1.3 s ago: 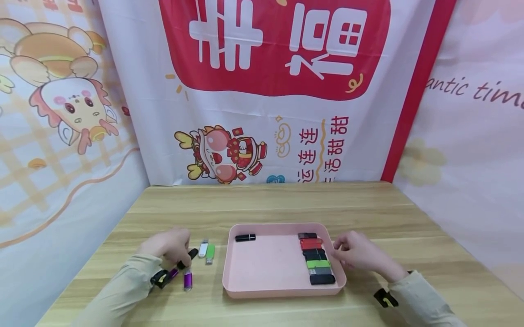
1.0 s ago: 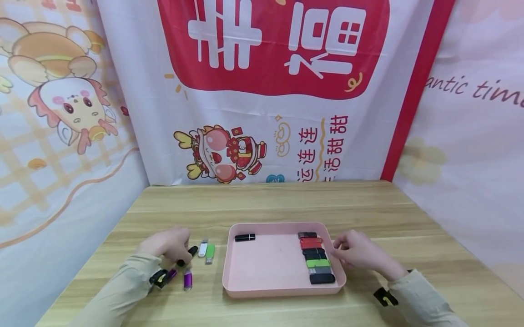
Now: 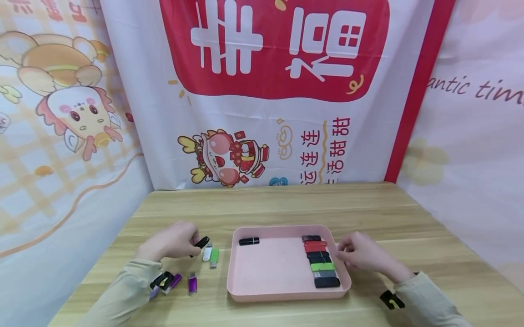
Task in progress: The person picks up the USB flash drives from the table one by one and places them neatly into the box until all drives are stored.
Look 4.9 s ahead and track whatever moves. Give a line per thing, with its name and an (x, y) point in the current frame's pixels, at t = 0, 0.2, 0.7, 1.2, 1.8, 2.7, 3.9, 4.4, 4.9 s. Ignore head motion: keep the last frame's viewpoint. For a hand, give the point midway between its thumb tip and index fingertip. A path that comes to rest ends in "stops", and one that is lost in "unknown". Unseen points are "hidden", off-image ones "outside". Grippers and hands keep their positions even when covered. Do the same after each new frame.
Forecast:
black USB flash drive: (200, 244) (203, 239) (226, 226) (244, 229) (250, 238) (251, 246) (252, 246) (252, 247) (246, 248)
left hand: (190, 249) (196, 244) (219, 231) (240, 236) (243, 242) (241, 244) (245, 242) (244, 241) (233, 232)

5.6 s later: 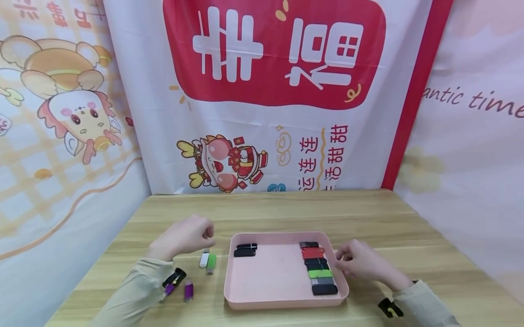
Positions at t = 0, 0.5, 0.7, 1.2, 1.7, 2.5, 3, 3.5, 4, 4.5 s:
white USB flash drive: (204, 259) (204, 259) (204, 258) (204, 259) (203, 256) (203, 257) (206, 248) (209, 243) (220, 235) (241, 235)
left hand: (208, 241) (196, 253) (196, 254) (197, 255) (196, 255) (197, 256) (199, 251) (201, 248) (211, 241) (234, 241)

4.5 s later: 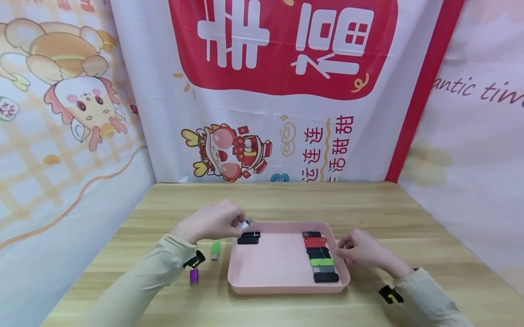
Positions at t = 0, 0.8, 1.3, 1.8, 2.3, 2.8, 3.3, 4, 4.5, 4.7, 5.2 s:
white USB flash drive: (245, 224) (253, 233) (252, 240) (249, 244) stops
left hand: (237, 230) (244, 235) (242, 241) (243, 243) (241, 244) (241, 245) (241, 244) (241, 239) (240, 239) (240, 235) (216, 232)

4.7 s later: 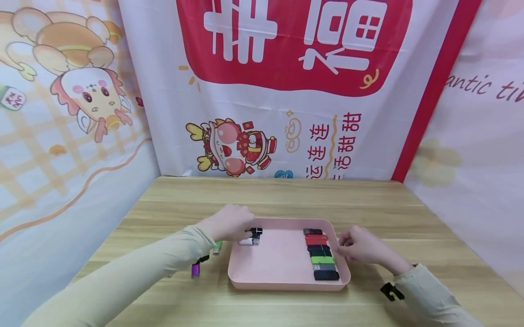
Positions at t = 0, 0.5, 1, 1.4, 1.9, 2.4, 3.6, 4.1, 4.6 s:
left hand: (242, 232) (218, 228) (212, 238) (214, 245) stops

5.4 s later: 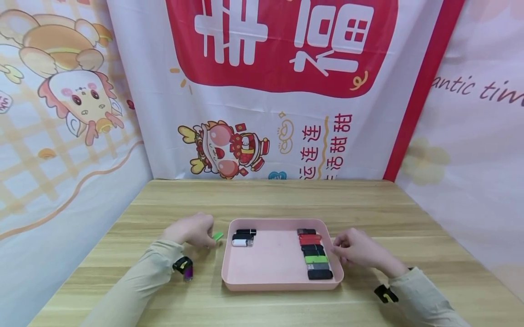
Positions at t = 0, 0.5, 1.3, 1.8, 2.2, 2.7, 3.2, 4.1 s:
green USB flash drive: (217, 237) (219, 229) (229, 226) (237, 229) (246, 233) (246, 243) (245, 247) (245, 248)
left hand: (207, 242) (206, 236) (219, 231) (226, 236) (235, 239) (238, 246) (235, 246) (234, 241)

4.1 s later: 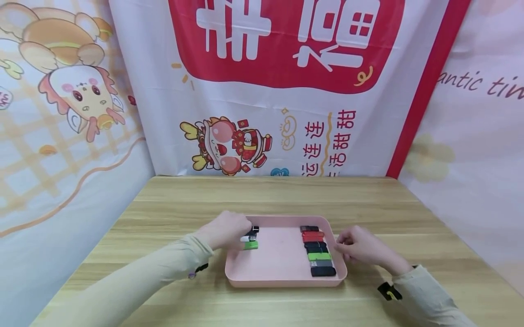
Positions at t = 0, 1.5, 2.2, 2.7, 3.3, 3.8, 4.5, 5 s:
white and lavender USB flash drive: hidden (158, 267) (158, 267) (160, 264) (162, 264) (166, 256) (176, 245) (192, 230)
left hand: (237, 239) (170, 254) (157, 258) (153, 265) (154, 263) (162, 254) (174, 242) (190, 231)

